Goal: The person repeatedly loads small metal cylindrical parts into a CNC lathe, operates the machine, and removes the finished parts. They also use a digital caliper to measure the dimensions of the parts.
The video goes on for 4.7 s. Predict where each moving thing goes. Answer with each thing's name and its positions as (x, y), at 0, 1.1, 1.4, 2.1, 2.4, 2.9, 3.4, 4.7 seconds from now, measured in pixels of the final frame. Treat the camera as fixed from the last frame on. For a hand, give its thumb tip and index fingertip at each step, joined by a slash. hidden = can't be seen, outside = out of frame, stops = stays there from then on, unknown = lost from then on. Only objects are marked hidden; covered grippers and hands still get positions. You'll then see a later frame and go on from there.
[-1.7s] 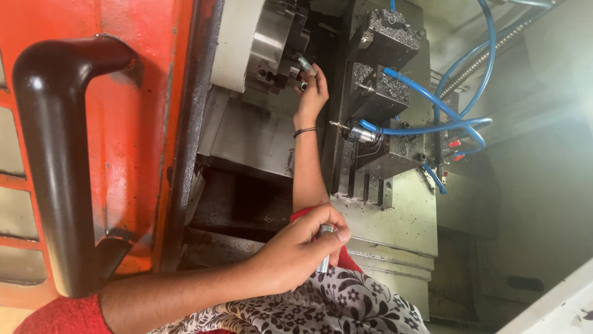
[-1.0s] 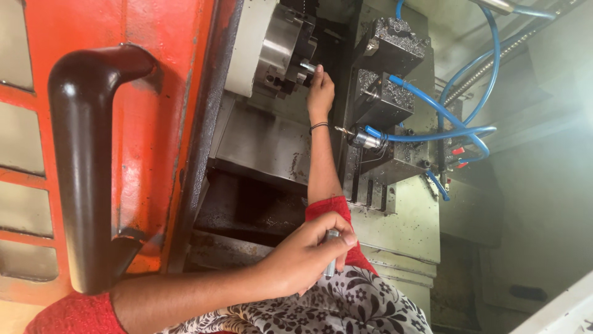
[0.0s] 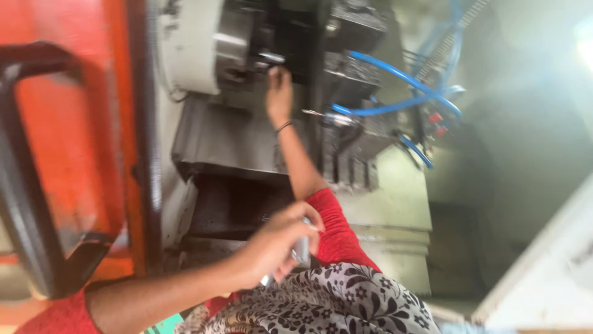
small silver metal sleeve: hidden (536, 267) outside outside outside hidden hidden hidden
small silver metal sleeve: (302, 243) (263, 286) (288, 312) (310, 327) (314, 333) (334, 324) outside (271, 323)
small silver metal sleeve: (269, 277) (251, 319) outside outside outside hidden hidden outside
left hand: (311, 227)/(315, 230) (271, 270)/(278, 285) (295, 294)/(300, 311) (308, 320)/(313, 320) (309, 331)/(317, 326) outside/(329, 317) outside/(252, 328) (231, 325)/(247, 328)
right hand: (272, 69)/(273, 68) (544, 248)/(544, 228) outside outside outside (409, 321)/(397, 300) (265, 329)/(258, 325) (286, 316)/(278, 317)

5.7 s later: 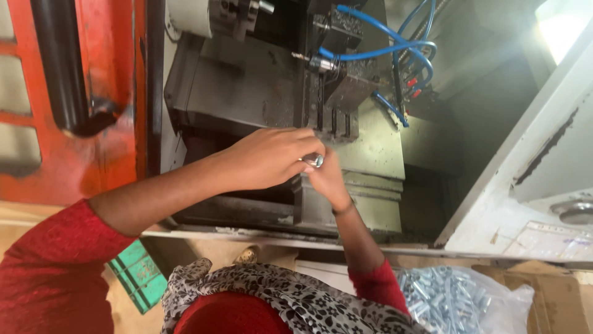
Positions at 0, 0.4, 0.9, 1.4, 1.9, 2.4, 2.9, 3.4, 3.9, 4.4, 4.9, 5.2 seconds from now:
small silver metal sleeve: (265, 6) (265, 6) (275, 5) (272, 17) (271, 23) (273, 40) (275, 62) (278, 90) (387, 161) (481, 221) (441, 314) outside
small silver metal sleeve: (266, 98) (266, 57) (293, 2) (274, 3) (268, 5) outside outside (257, 3) stops
small silver metal sleeve: (314, 161) (309, 135) hidden hidden hidden hidden hidden (295, 134) (226, 135) (210, 237) (266, 276) (293, 297)
left hand: (306, 171)/(312, 158) (298, 142)/(301, 130) (281, 151)/(288, 138) (280, 148)/(290, 138) (280, 151)/(292, 139) (284, 150)/(292, 140) (282, 144)/(289, 132) (282, 133)/(285, 130) (223, 141)/(225, 129) (214, 242)/(215, 229) (268, 283)/(273, 268) (295, 307)/(300, 293)
right hand: (295, 156)/(301, 147) (267, 59)/(269, 53) (298, 14)/(296, 11) (280, 13)/(283, 5) (280, 10)/(274, 17) outside/(271, 13) (270, 7)/(270, 3) (269, 95)/(271, 83) (521, 175)/(554, 166) (484, 210)/(489, 210) outside outside

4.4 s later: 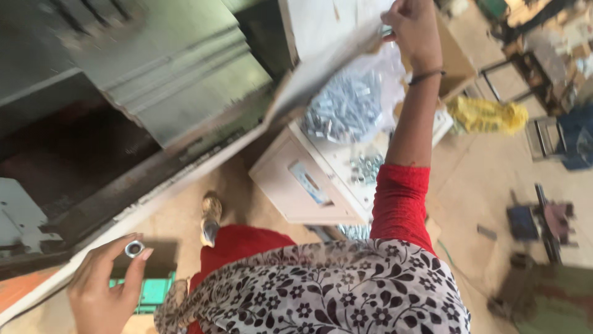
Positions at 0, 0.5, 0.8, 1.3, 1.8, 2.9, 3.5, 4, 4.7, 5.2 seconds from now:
small silver metal sleeve: (386, 32) (389, 138) (391, 177) hidden hidden hidden hidden hidden hidden hidden
small silver metal sleeve: (134, 249) (226, 228) (263, 225) (259, 228) (223, 262) (50, 194) (82, 223) (107, 164) outside outside
left hand: (144, 248)/(131, 238) (233, 231)/(228, 217) (269, 230)/(266, 218) (266, 234)/(261, 218) (232, 264)/(218, 248) (430, 257)/(404, 238) (403, 298)/(411, 265) (219, 288)/(224, 277) outside outside
right hand: (386, 14)/(391, 10) (398, 178)/(404, 162) (386, 179)/(398, 172) (401, 150)/(407, 150) (233, 258)/(209, 239) (63, 202)/(30, 182) (92, 225)/(65, 214) (117, 164)/(97, 152) outside outside

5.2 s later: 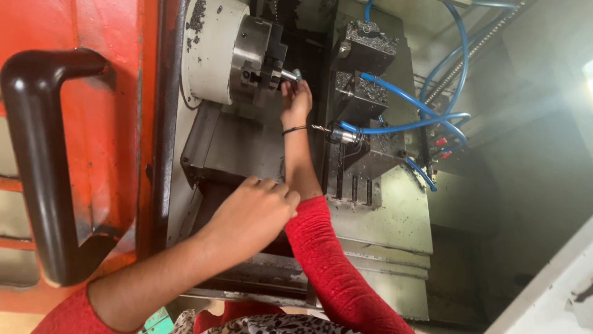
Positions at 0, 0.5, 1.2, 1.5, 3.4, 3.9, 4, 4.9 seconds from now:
small silver metal sleeve: (288, 75) (282, 85) hidden hidden (452, 236) outside outside outside
small silver metal sleeve: (297, 75) (288, 69) (281, 63) (280, 62) hidden hidden hidden hidden
left hand: (287, 214)/(280, 207) (287, 222)/(283, 211) (298, 230)/(288, 214) (299, 227)/(289, 214) (254, 312)/(255, 301) outside/(320, 329) outside outside
right hand: (301, 81)/(300, 78) (295, 77)/(295, 70) (288, 61)/(284, 73) (286, 62)/(281, 71) (458, 237)/(455, 234) outside outside outside

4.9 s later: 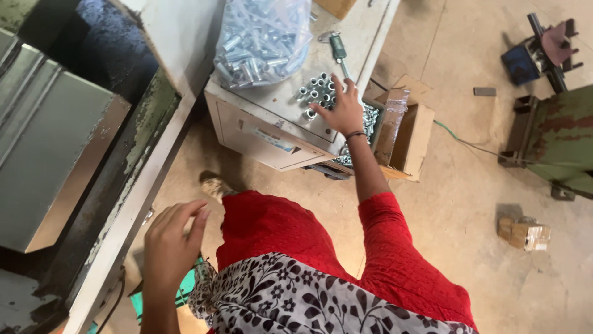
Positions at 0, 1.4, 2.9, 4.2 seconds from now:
bunch of upright machined metal sleeves: (321, 93) (330, 96) (353, 80) outside
left hand: (206, 211)/(203, 203) (323, 114)/(329, 85) (348, 92)/(349, 77) outside
right hand: (311, 105)/(335, 74) (325, 114)/(332, 86) (353, 93)/(348, 68) outside

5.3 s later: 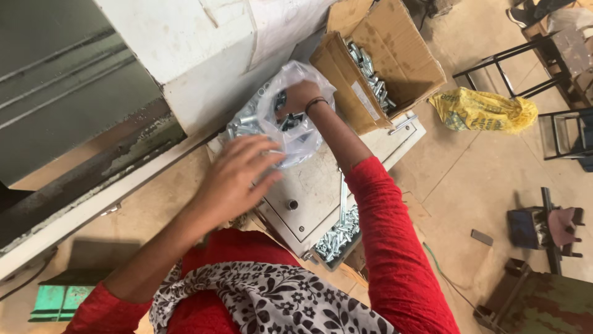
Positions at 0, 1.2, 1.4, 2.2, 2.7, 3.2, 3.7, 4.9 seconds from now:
handful of silver metal sleeves: hidden hidden hidden (254, 102) (311, 81) (272, 98) (25, 238) (48, 251)
left hand: (281, 176)/(284, 154) (297, 197)/(302, 189) (299, 207)/(305, 201) (292, 206)/(297, 204) (266, 187)/(274, 186) (219, 194)/(210, 148) outside (40, 240)/(46, 231)
right hand: (281, 117)/(291, 101) (277, 105)/(280, 88) (268, 99)/(276, 92) (256, 113)/(253, 98) (303, 91)/(305, 75) (267, 124)/(283, 91) (21, 227)/outside (79, 266)/outside

